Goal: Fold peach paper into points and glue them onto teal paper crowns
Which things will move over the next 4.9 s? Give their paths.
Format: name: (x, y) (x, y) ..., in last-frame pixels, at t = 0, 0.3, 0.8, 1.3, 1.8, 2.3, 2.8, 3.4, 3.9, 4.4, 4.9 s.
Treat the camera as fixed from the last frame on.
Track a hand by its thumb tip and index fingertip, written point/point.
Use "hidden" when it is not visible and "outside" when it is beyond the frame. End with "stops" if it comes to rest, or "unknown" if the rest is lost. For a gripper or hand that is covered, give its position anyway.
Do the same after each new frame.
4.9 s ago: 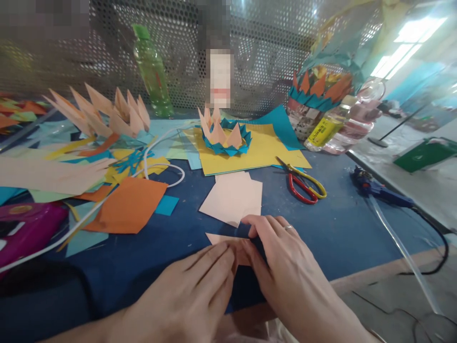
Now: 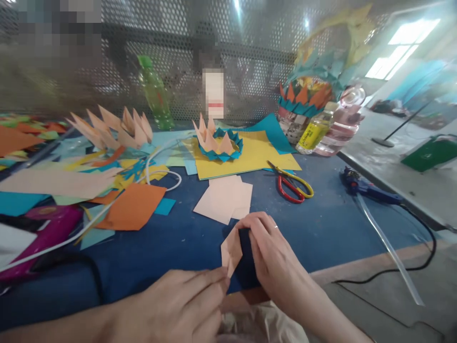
folded peach paper point: (231, 251) (232, 255) (235, 260) (245, 232) (216, 201) (194, 184) (188, 181) (174, 180) (182, 183) stops
blue hot glue gun: (366, 188) (366, 188) (366, 188) (366, 188) (366, 188) (355, 187) (326, 161) (230, 190) (229, 201) stops
left hand: (213, 337)/(221, 317) (213, 327)/(231, 313) (236, 329)/(243, 304) (239, 244)/(236, 242) (226, 204)/(230, 209) (200, 178)/(200, 187) (195, 177)/(193, 185) (181, 174)/(180, 184) (187, 179)/(187, 187) stops
right hand: (256, 239)/(236, 231) (248, 233)/(228, 229) (241, 237)/(242, 237) (260, 217)/(255, 207) (322, 200)/(304, 199) (368, 199)/(361, 189) (314, 168)/(308, 164) (224, 203)/(225, 202) (224, 211)/(230, 215) (222, 215)/(234, 219) (222, 214)/(233, 217)

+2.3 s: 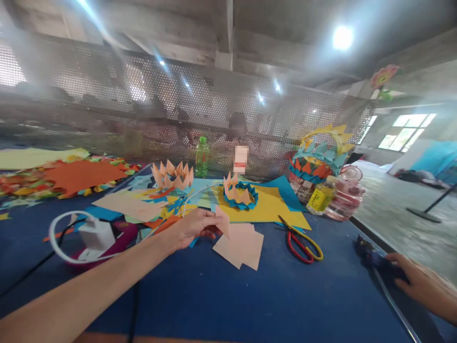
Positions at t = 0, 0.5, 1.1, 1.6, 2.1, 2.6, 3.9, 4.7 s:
folded peach paper point: (223, 223) (219, 220) (210, 217) (214, 220) (214, 220) (215, 220) (211, 214) (208, 208)
blue hot glue gun: (378, 261) (331, 224) (249, 233) (246, 244) (245, 244) (246, 245) (247, 245) (262, 245)
left hand: (228, 219)/(226, 227) (225, 217)/(222, 224) (217, 214)/(212, 221) (218, 218)/(217, 225) (220, 217)/(218, 225) (221, 219)/(220, 226) (216, 210)/(215, 219) (215, 203)/(209, 212)
right hand: (396, 279)/(386, 264) (320, 228)/(316, 224) (243, 243)/(243, 243) (241, 251)/(245, 257) (240, 254)/(249, 261) (240, 253)/(248, 259) (240, 255)/(251, 261) (258, 254)/(265, 253)

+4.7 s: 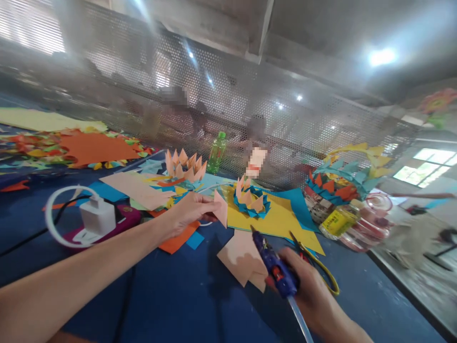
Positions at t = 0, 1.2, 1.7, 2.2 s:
blue hot glue gun: (274, 264) hidden (399, 312) (418, 319)
right hand: (270, 274)/(277, 274) (288, 227)/(283, 221) (426, 342)/(422, 334) outside/(443, 335)

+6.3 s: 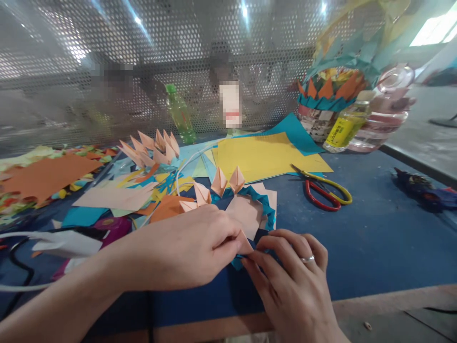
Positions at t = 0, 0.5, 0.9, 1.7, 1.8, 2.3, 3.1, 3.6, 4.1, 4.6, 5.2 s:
folded peach paper point: (244, 245) (244, 247) (243, 250) (243, 254) (243, 254) (244, 254) (237, 254) (238, 258) (240, 256) (239, 257) (237, 262)
teal paper crown with peach points: (237, 214) (236, 217) (236, 217) (231, 217) (230, 218) (230, 218) (229, 223) stops
right hand: (254, 249)/(252, 260) (254, 252)/(252, 263) (253, 252)/(251, 262) (245, 255)/(248, 256) (244, 255)/(248, 258) (239, 263)/(243, 247) (234, 260)/(238, 251) (235, 257)/(238, 263) (236, 256)/(242, 267) (233, 258)/(243, 273) (232, 261)/(239, 273)

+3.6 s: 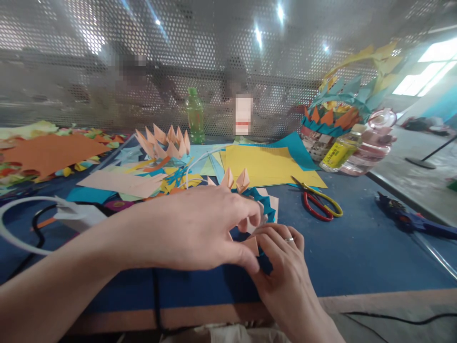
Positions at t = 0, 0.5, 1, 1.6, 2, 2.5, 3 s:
left hand: (252, 253)/(250, 240) (229, 226)/(226, 244) (230, 227)/(222, 244) (231, 227)/(223, 243) (232, 226)/(224, 243) (225, 234)/(224, 248) (233, 237)/(227, 251)
right hand: (244, 247)/(247, 252) (244, 246)/(251, 255) (243, 247)/(251, 260) (242, 250)/(248, 260) (243, 251)/(244, 259) (243, 248)/(246, 254) (243, 250)/(244, 241)

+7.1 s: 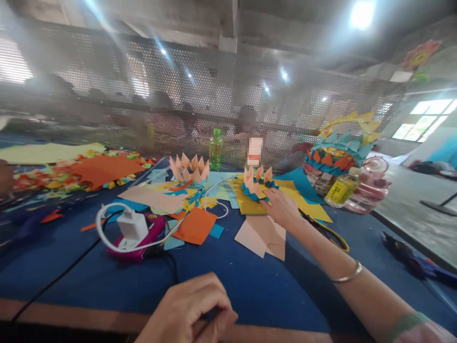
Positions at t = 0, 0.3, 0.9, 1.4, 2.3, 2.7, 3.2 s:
peach paper square: (254, 235) (254, 235) (260, 232) (262, 214) (252, 198) (252, 199) (257, 208)
left hand: (229, 304)/(223, 327) (227, 261)/(223, 270) (249, 234)/(246, 216) (259, 215)/(252, 216) (248, 198)/(243, 200) (247, 199)/(242, 202) (258, 206)/(248, 208)
right hand: (264, 200)/(262, 195) (275, 206)/(270, 205) (282, 214)/(278, 218) (279, 211)/(271, 212) (280, 205)/(276, 209) (307, 318)/(294, 336) (290, 199)/(285, 200)

